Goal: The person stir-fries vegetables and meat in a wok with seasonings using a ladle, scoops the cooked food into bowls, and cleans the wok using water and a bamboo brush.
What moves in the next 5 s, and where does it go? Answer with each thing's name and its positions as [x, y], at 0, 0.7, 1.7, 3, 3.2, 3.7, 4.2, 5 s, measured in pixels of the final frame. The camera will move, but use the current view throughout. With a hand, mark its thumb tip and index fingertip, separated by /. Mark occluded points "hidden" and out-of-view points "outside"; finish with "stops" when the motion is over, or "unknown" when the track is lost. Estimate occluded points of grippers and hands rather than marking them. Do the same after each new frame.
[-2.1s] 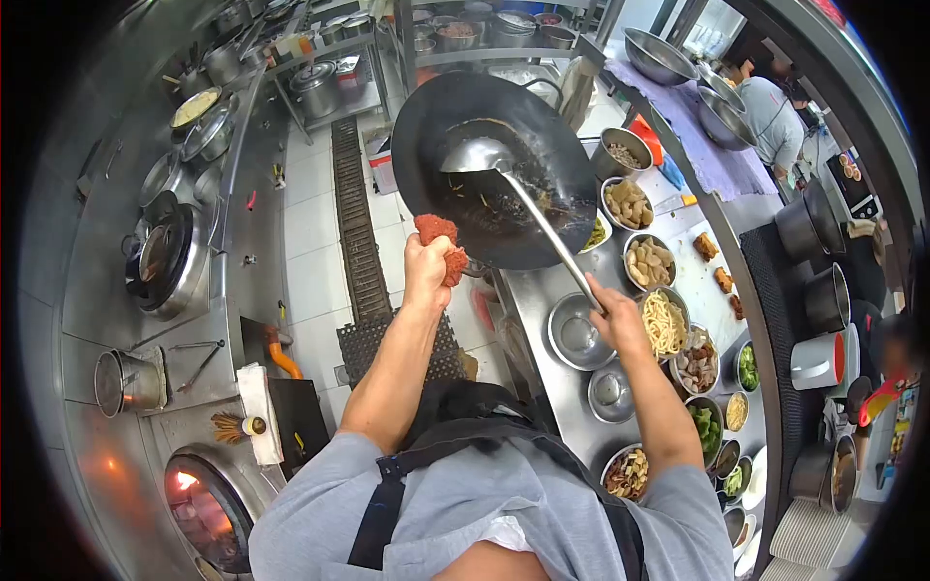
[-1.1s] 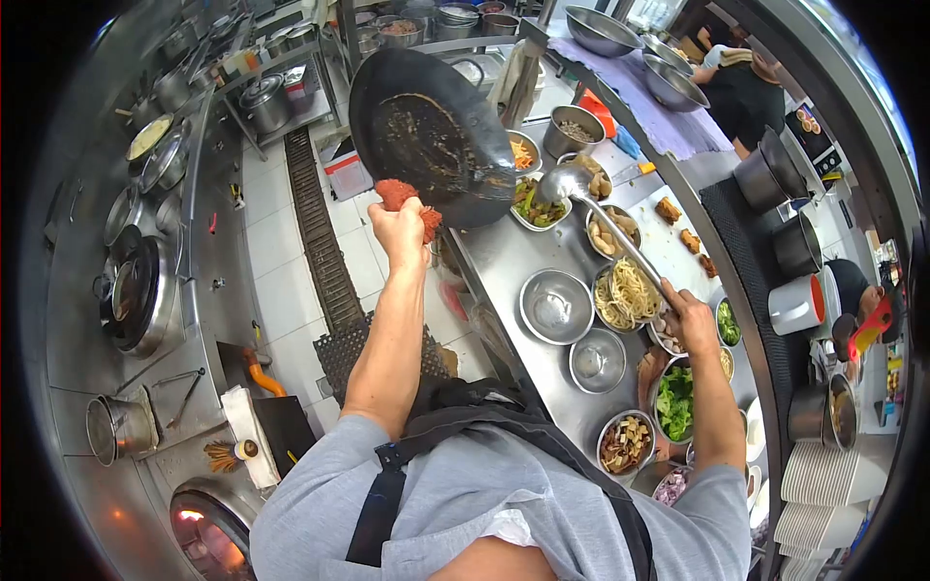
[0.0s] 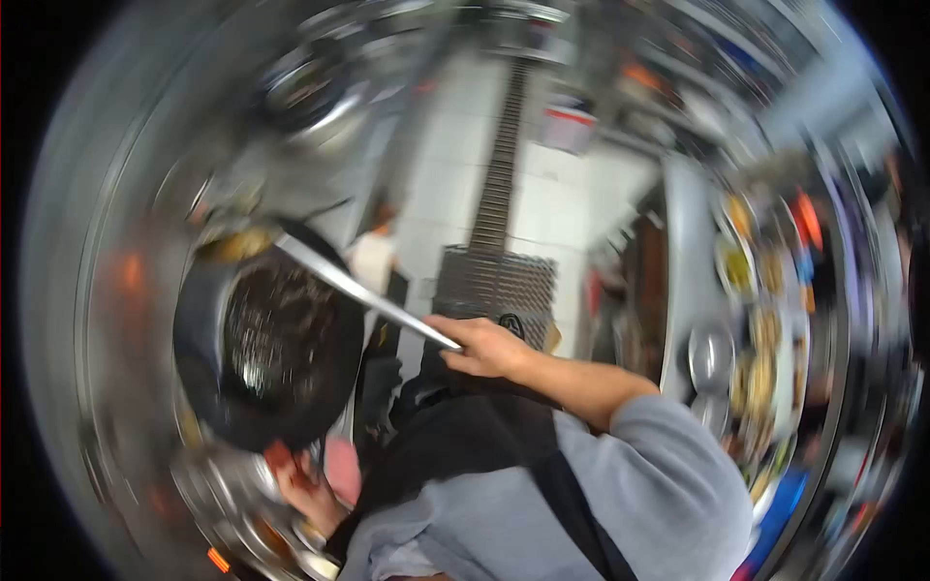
black wok: [269, 334] [220, 376] [215, 369] stops
long steel ladle with wooden handle: [341, 283] [216, 332] [218, 362] [176, 472] [191, 492] [172, 425] [161, 432] [159, 453]
dark red cloth: [286, 462] [256, 410] hidden [330, 472] stops
left hand: [291, 465]/[274, 446] [249, 405]/[257, 408] [291, 469]/[277, 492] [320, 548]/[311, 541] [351, 540]/[350, 531] [445, 454]/[450, 449] [435, 472]/[443, 461] [245, 466]/[238, 463]
right hand: [449, 358]/[424, 320] [282, 299]/[260, 292] [263, 328]/[244, 326] [186, 462]/[184, 458] [191, 483]/[194, 482] [173, 409]/[180, 410] [176, 416]/[163, 412] [159, 445]/[162, 444]

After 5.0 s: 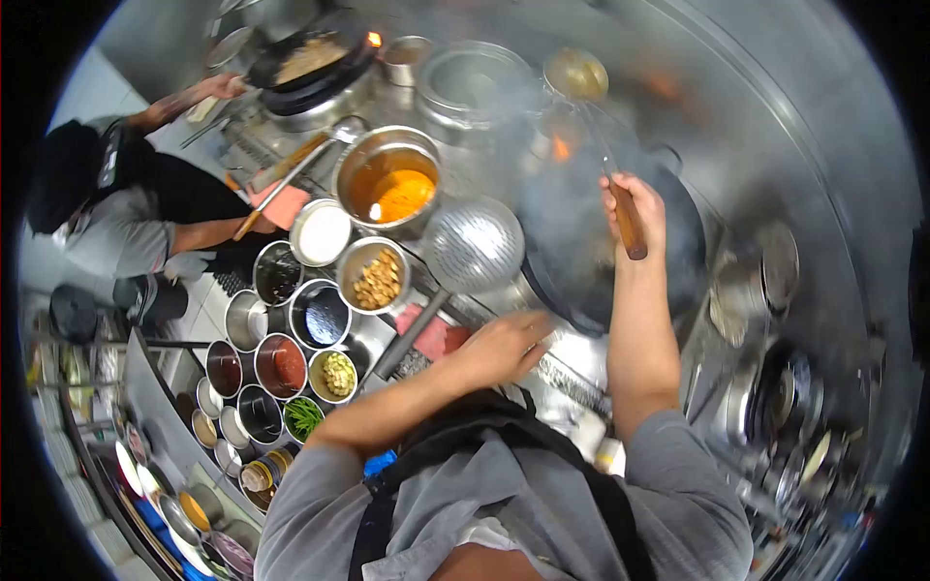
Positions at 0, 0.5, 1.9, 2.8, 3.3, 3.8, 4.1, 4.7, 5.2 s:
long steel ladle with wooden handle: [606, 157] [689, 297] [598, 276] [545, 275] [586, 323] [612, 275] [617, 283] [645, 378] [630, 393]
bamboo wok brush: [625, 405] [625, 405] [657, 255] [661, 262] [656, 247] [703, 313] [674, 339] [724, 394] [669, 238]
left hand: [544, 348]/[549, 329] [600, 350]/[587, 347] [582, 298]/[571, 290] [495, 331]/[484, 322] [575, 384]/[580, 387] [583, 356]/[578, 338] [598, 363]/[597, 351] [597, 428]/[613, 401] [615, 363]/[610, 347]
right hand: [620, 175]/[616, 178] [691, 352]/[694, 332] [685, 298]/[687, 277] [695, 311]/[704, 288] [682, 313]/[691, 288] [716, 393]/[730, 369] [687, 407]/[700, 387] [711, 457]/[726, 437] [692, 267]/[695, 253]

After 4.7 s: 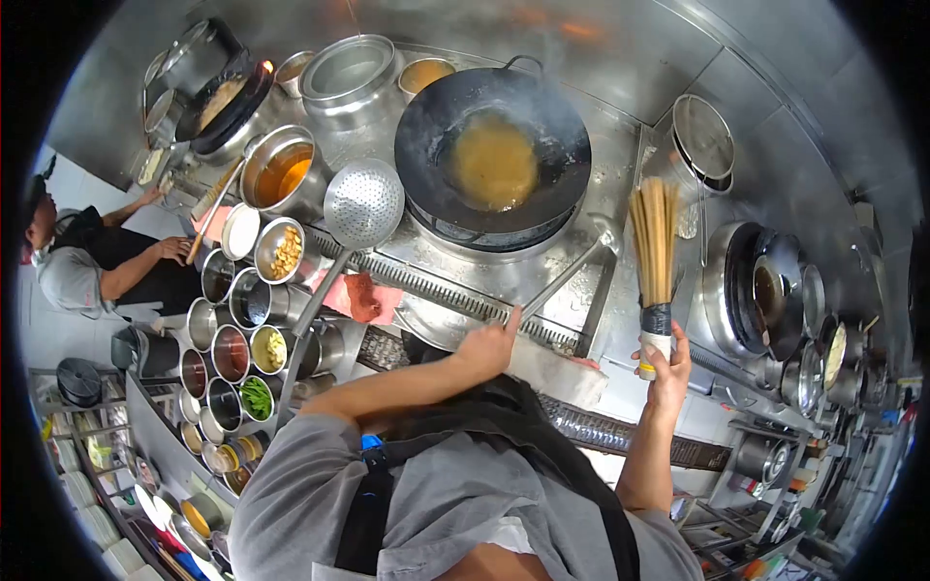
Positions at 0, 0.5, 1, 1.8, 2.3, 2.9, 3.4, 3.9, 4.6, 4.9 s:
black wok: [493, 151] [493, 151] [486, 159] [480, 154] [485, 154] [485, 154] [488, 155] [450, 177] [472, 149] [464, 155]
long steel ladle with wooden handle: [559, 282] [561, 304] stops
dark red cloth: [363, 298] [363, 298] [363, 298] [363, 298] [360, 283] [346, 266] [425, 226] [361, 229] [366, 197] [354, 217]
bamboo wok brush: [655, 273] [538, 132] [533, 132] [494, 168] [446, 178] [443, 176] [582, 186] [531, 278] [486, 250] [560, 245]
left hand: [504, 342]/[512, 307] [485, 259]/[480, 246] [436, 232]/[428, 234] [413, 246]/[406, 229] [369, 309]/[360, 297] [344, 259]/[353, 253] [434, 207]/[437, 216] [367, 225]/[374, 216] [371, 219]/[363, 191] [363, 234]/[354, 211]
right hand: [649, 347]/[670, 321] [552, 141]/[554, 129] [544, 133]/[546, 118] [498, 172]/[495, 151] [439, 216]/[446, 191] [469, 200]/[476, 176] [613, 232]/[620, 219] [569, 349]/[580, 320] [525, 305]/[529, 275] [591, 300]/[599, 276]

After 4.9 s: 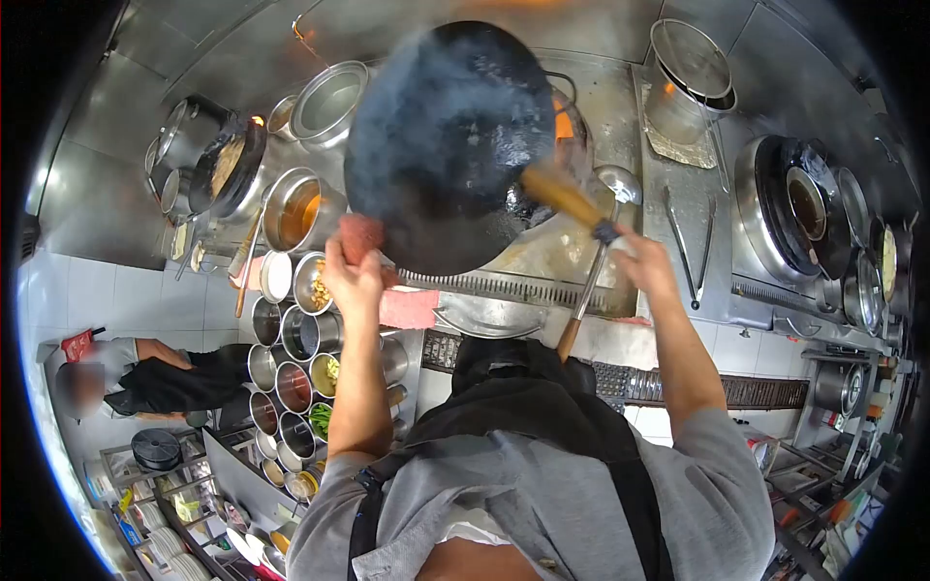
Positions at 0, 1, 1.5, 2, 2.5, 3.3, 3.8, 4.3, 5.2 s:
black wok: [450, 148] [487, 140] stops
long steel ladle with wooden handle: [596, 269] [445, 123] [377, 73] [351, 105] [489, 121] [428, 181] [303, 128] [332, 51] [551, 48]
dark red cloth: [359, 237] [400, 281] [396, 298] [398, 305] stops
bamboo wok brush: [575, 208] [615, 288] [596, 271] [596, 271] [596, 271] [596, 271] [612, 285] stops
left hand: [368, 251]/[355, 233] [396, 280]/[385, 279] [388, 307]/[360, 293] [412, 408]/[406, 408] [437, 401]/[435, 391] [412, 263]/[406, 247] [306, 148]/[305, 155] [324, 41]/[322, 45] [537, 96]/[529, 89]
right hand: [615, 256]/[618, 230] [609, 332]/[612, 338] [383, 115]/[381, 108] [336, 116]/[338, 118] [512, 143]/[511, 135] [544, 250]/[542, 230] [612, 312]/[618, 297] [630, 354]/[638, 344] [615, 340]/[639, 313]

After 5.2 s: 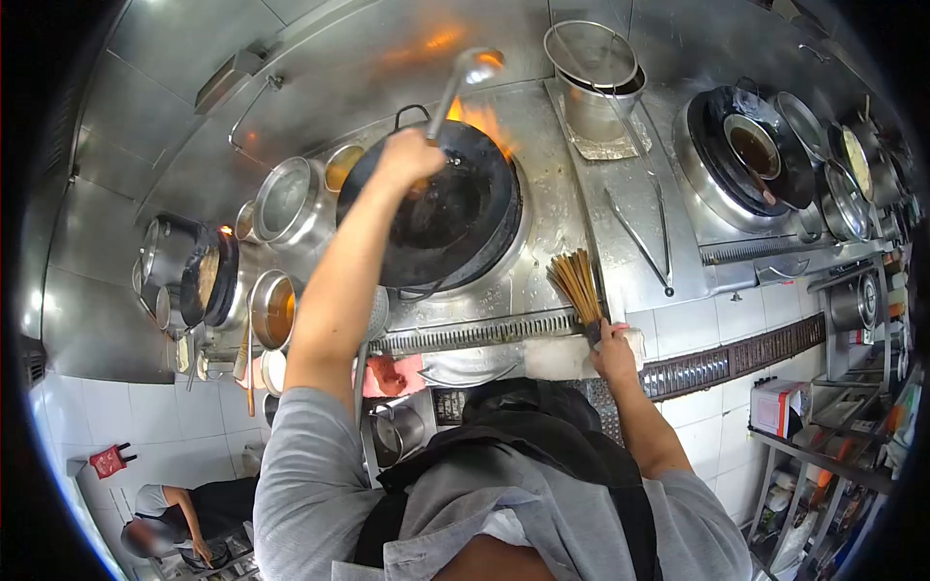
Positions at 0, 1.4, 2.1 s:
dark red cloth: [387, 375] [382, 368] [377, 358]
bamboo wok brush: [584, 298] hidden [483, 184]
left hand: [433, 159]/[428, 153] [397, 377]/[386, 371] [389, 356]/[386, 351]
right hand: [594, 353]/[609, 320] [358, 370]/[345, 351] [496, 206]/[503, 180]

